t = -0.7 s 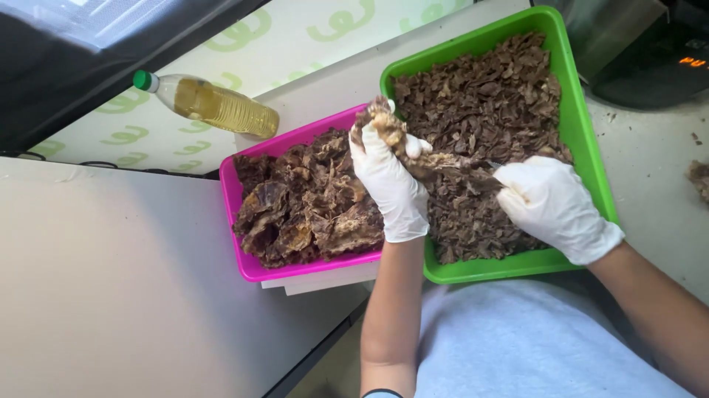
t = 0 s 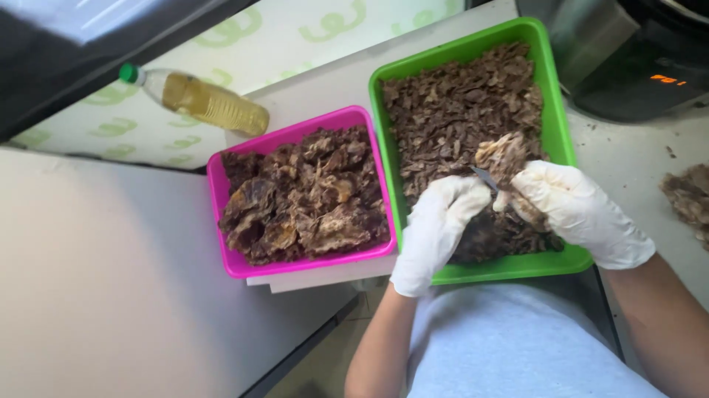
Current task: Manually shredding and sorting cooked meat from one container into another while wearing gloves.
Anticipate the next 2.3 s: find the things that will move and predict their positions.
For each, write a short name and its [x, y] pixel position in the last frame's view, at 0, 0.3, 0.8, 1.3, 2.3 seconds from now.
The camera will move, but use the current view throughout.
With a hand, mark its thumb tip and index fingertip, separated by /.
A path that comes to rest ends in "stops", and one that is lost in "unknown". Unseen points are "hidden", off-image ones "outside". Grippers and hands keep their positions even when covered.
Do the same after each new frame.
chunk of cooked meat: [504, 166] [422, 155] [463, 158] [492, 182] [463, 199]
small knife: [490, 182] [490, 181] [492, 178] [490, 174] [488, 167]
left hand: [487, 204]/[483, 200] [442, 150]/[453, 162] [463, 164]/[472, 146] [486, 192]/[476, 174] [468, 205]/[466, 199]
right hand: [518, 181]/[502, 203] [469, 194]/[469, 198] [500, 175]/[497, 141] [516, 175]/[512, 162] [481, 208]/[470, 191]

